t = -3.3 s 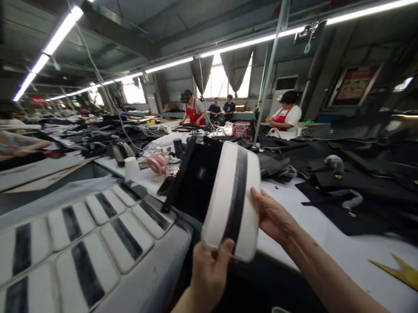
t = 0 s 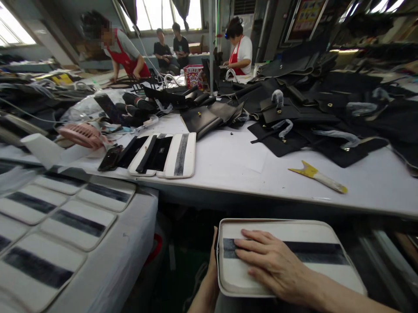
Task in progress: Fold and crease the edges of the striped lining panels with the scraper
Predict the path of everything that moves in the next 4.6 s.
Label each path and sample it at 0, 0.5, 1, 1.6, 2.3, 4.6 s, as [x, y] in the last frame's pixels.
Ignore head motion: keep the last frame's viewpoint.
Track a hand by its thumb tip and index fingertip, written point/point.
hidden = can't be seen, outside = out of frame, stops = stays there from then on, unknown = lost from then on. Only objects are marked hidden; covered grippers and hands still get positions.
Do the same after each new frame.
cream bag shell with slotted white insert: hidden [290, 261] [299, 259] [302, 258] [306, 260] [317, 266]
striped lining panel with black pocket: [289, 256] [290, 254] [297, 254] [296, 254] [300, 255] [292, 258]
right hand: [250, 276]/[234, 254] [238, 275]/[228, 247] [239, 274]/[231, 239] [239, 272]/[232, 236] [241, 277]/[235, 238] [276, 229]/[262, 216]

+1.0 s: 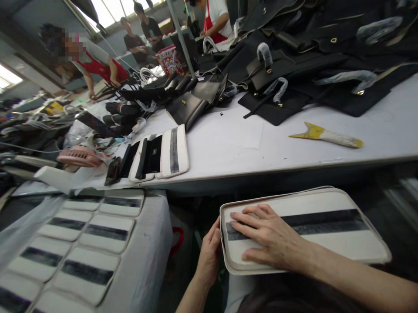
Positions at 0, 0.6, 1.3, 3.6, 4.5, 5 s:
cream bag shell with slotted white insert: [302, 235] [304, 234] [311, 233] [313, 247] [303, 223] [298, 221]
striped lining panel with black pocket: [302, 228] [302, 228] [307, 227] [293, 235] [299, 222] [298, 220]
left hand: [218, 229]/[222, 216] [222, 239]/[227, 242] [225, 245]/[228, 247] unknown
right hand: [244, 257]/[231, 226] [243, 255]/[232, 222] [246, 260]/[234, 224] [271, 209]/[257, 198] unknown

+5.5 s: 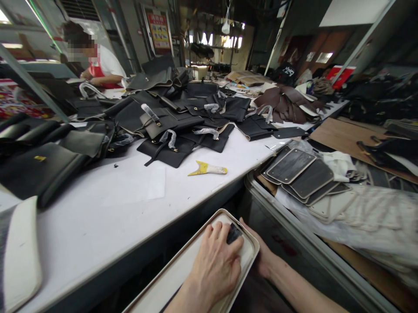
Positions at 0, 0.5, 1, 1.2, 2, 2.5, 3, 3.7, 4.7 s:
cream bag shell with slotted white insert: [199, 273] [196, 277] [201, 270] [203, 267] [201, 266] [207, 263] [205, 263] [205, 269] [209, 275]
striped lining panel with black pocket: [201, 271] [200, 275] [203, 268] [205, 267] [205, 266] [209, 261] [207, 262] [209, 268] [208, 273]
left hand: [239, 258]/[241, 249] [239, 257]/[241, 243] [239, 255]/[240, 243] [238, 255]/[241, 243] [232, 246]/[237, 245] [224, 214]/[230, 217] [223, 213]/[230, 217] [228, 224]/[231, 226] [217, 234]/[227, 234]
right hand: [243, 220]/[233, 223] [241, 231]/[234, 222] [243, 228]/[234, 227] [243, 228]/[234, 224] [243, 234]/[234, 234] [241, 232]/[234, 233] [241, 231]/[233, 230] [240, 239]/[232, 233] [232, 229]/[236, 222]

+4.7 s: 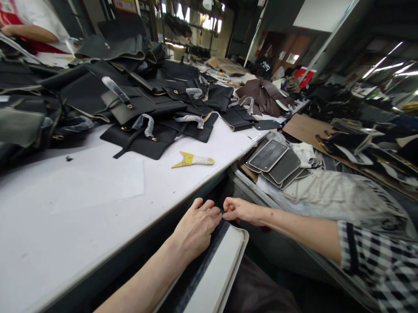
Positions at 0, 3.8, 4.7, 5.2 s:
cream bag shell with slotted white insert: [204, 270] [198, 265] [194, 299] outside
striped lining panel with black pocket: [202, 268] [198, 266] [193, 297] outside
left hand: [209, 226]/[220, 225] [208, 239]/[203, 217] outside outside
right hand: [224, 220]/[227, 212] [152, 228]/[162, 240] [141, 268]/[138, 262] [131, 298]/[127, 292]

